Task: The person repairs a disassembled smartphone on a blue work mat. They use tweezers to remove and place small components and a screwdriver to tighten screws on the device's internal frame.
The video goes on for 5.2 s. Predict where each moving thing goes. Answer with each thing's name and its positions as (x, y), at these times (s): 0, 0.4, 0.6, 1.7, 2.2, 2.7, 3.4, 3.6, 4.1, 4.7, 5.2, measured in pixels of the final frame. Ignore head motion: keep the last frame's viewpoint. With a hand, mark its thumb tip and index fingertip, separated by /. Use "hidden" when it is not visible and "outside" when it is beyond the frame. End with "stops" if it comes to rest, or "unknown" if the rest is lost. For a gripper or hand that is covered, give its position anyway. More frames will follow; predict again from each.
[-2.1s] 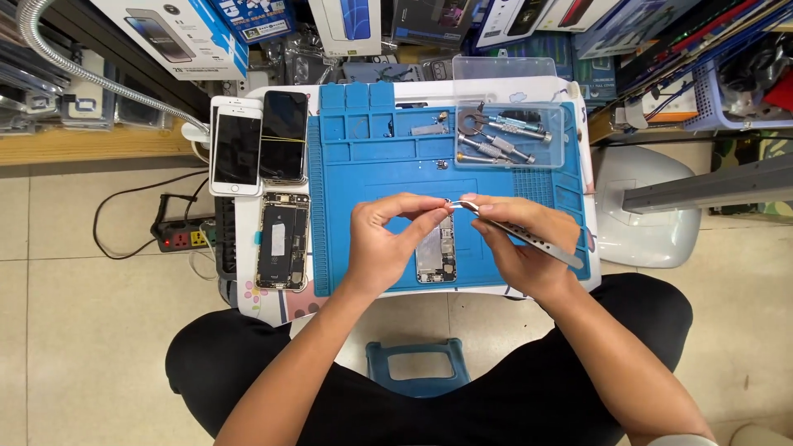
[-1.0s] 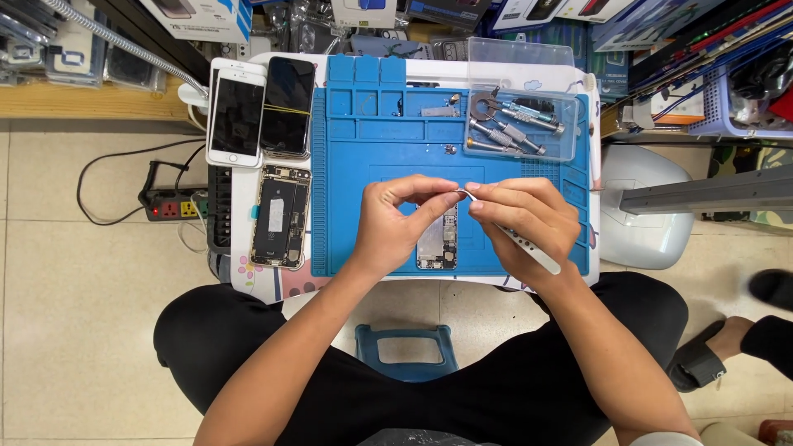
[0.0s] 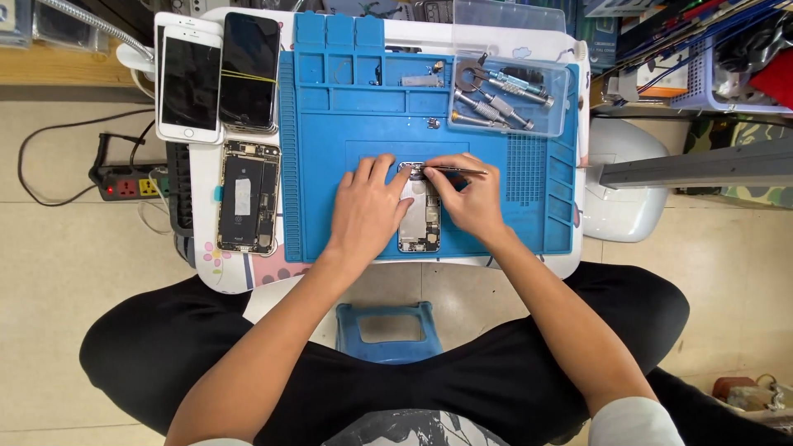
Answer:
curved silver tweezers: (456, 171) (452, 172) (451, 173) (452, 172) (451, 172) (476, 182) (457, 196) (457, 196) (457, 196) (457, 196) hidden
silver precision screwdriver with round cap: (504, 109) (504, 109) (504, 109) (504, 109) (504, 109) (504, 109) (504, 109) (496, 103) (500, 130) (456, 138) (433, 142)
right hand: (431, 164)/(425, 163) (428, 165)/(422, 164) (427, 165)/(423, 163) (427, 165)/(423, 165) (427, 165)/(423, 165) (463, 159)/(457, 164) (518, 106)/(517, 103) (504, 116)/(507, 104) (485, 137)/(487, 129) (451, 156)/(465, 115) (420, 154)/(446, 125)

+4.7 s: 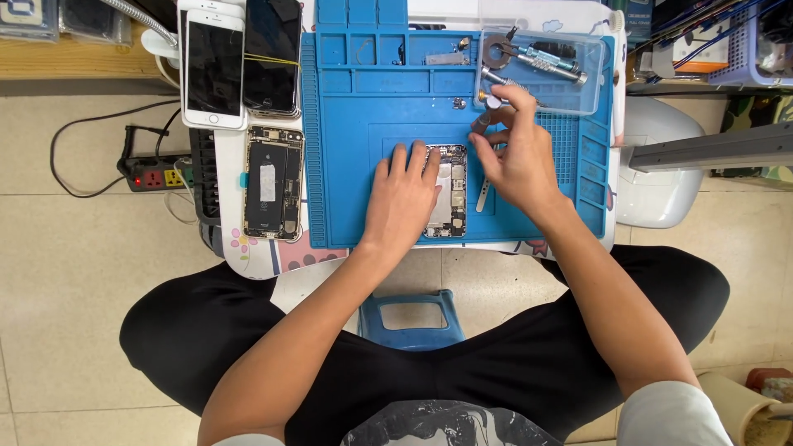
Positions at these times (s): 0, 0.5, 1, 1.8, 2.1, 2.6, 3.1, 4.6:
silver precision screwdriver with round cap: (487, 116) (460, 122) (456, 127) (452, 130) (447, 132) (450, 122) (440, 140) (444, 155)
right hand: (480, 136)/(497, 91) (449, 135)/(477, 102) (447, 137)/(476, 104) (443, 140)/(475, 104) (448, 139)/(460, 110) (449, 125)/(448, 115) (438, 136)/(437, 130) (436, 149)/(430, 142)

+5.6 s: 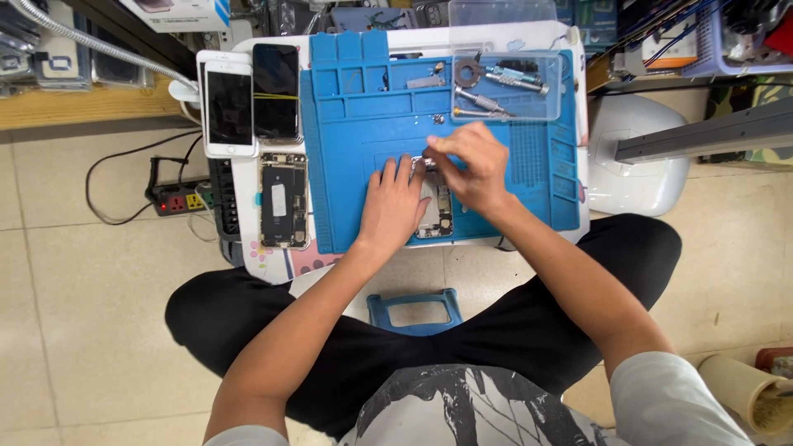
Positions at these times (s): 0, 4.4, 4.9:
silver precision screwdriver with round cap: (430, 152) (460, 134) (500, 142)
right hand: (429, 146)/(427, 144) (441, 130)/(438, 126) (483, 138)/(474, 140)

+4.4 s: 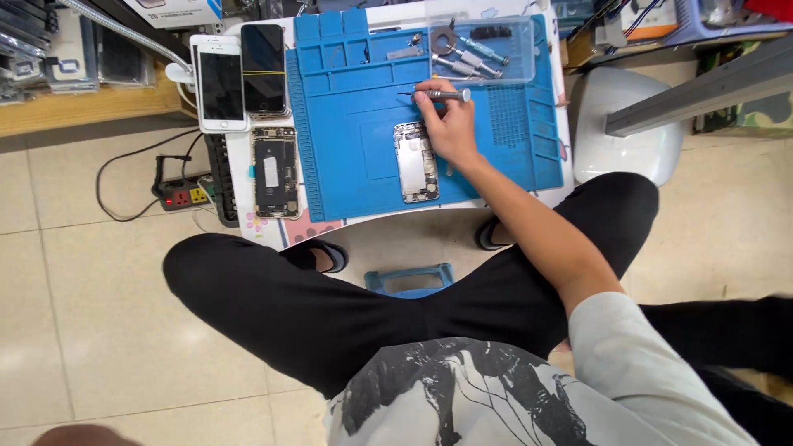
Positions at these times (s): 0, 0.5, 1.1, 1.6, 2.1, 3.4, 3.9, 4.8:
silver precision screwdriver with round cap: (439, 95) (474, 96) (458, 101) (472, 101) (466, 114) (462, 118) (466, 122) (465, 114)
right hand: (420, 92)/(418, 90) (457, 92)/(450, 96) (442, 95)/(436, 99) (452, 99)/(452, 101) (434, 115)/(440, 115) (429, 120)/(433, 120) (435, 124)/(437, 123) (435, 117)/(440, 117)

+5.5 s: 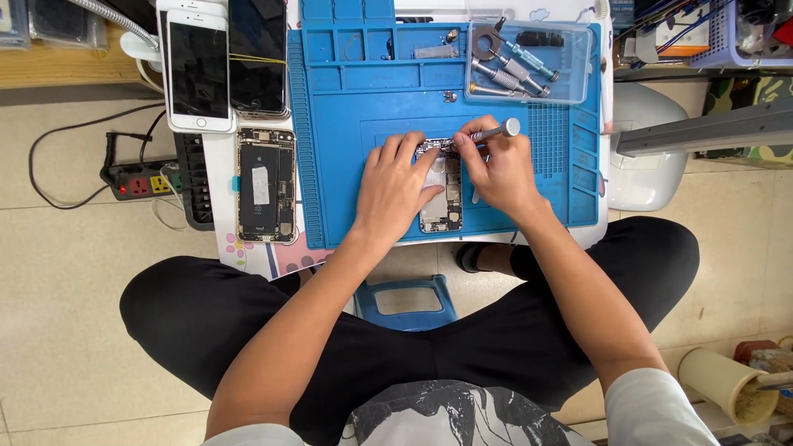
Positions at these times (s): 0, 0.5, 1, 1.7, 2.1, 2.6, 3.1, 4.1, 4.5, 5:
silver precision screwdriver with round cap: (483, 135) (479, 134) (471, 134) (499, 120) (504, 123) stops
left hand: (437, 189)/(434, 153) (438, 188)/(434, 154) (437, 188)/(436, 154) (441, 169)/(433, 152) (445, 158)/(444, 152) (444, 157)/(445, 153) (444, 156)/(445, 151) (447, 155)/(448, 148) (446, 155)/(450, 152) (445, 154)/(446, 146)
right hand: (460, 133)/(463, 138) (456, 135)/(463, 139) (448, 132)/(450, 129) (475, 120)/(475, 125) (492, 120)/(485, 123) (490, 123)/(484, 126) stops

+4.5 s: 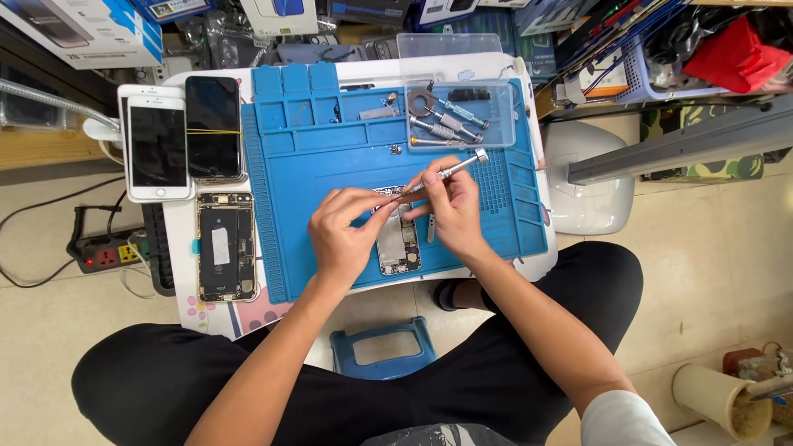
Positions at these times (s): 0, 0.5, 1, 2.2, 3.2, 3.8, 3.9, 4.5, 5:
silver precision screwdriver with round cap: (444, 173) (443, 173) (444, 172) (453, 172) (460, 161) (448, 172) (441, 176) (467, 175) (461, 194)
left hand: (390, 202)/(392, 199) (389, 201)/(387, 194) (391, 202)/(389, 200) (403, 208)/(399, 197) (368, 179)/(365, 172) (378, 202)/(372, 193) (371, 204)/(366, 197) (386, 197)/(377, 192) (388, 204)/(380, 197)
right hand: (428, 171)/(424, 176) (430, 170)/(425, 176) (432, 170)/(427, 175) (434, 168)/(429, 176) (439, 162)/(447, 159) (428, 176)/(435, 173) (427, 176)/(433, 171) (444, 171)/(431, 169) (426, 192)/(432, 191)

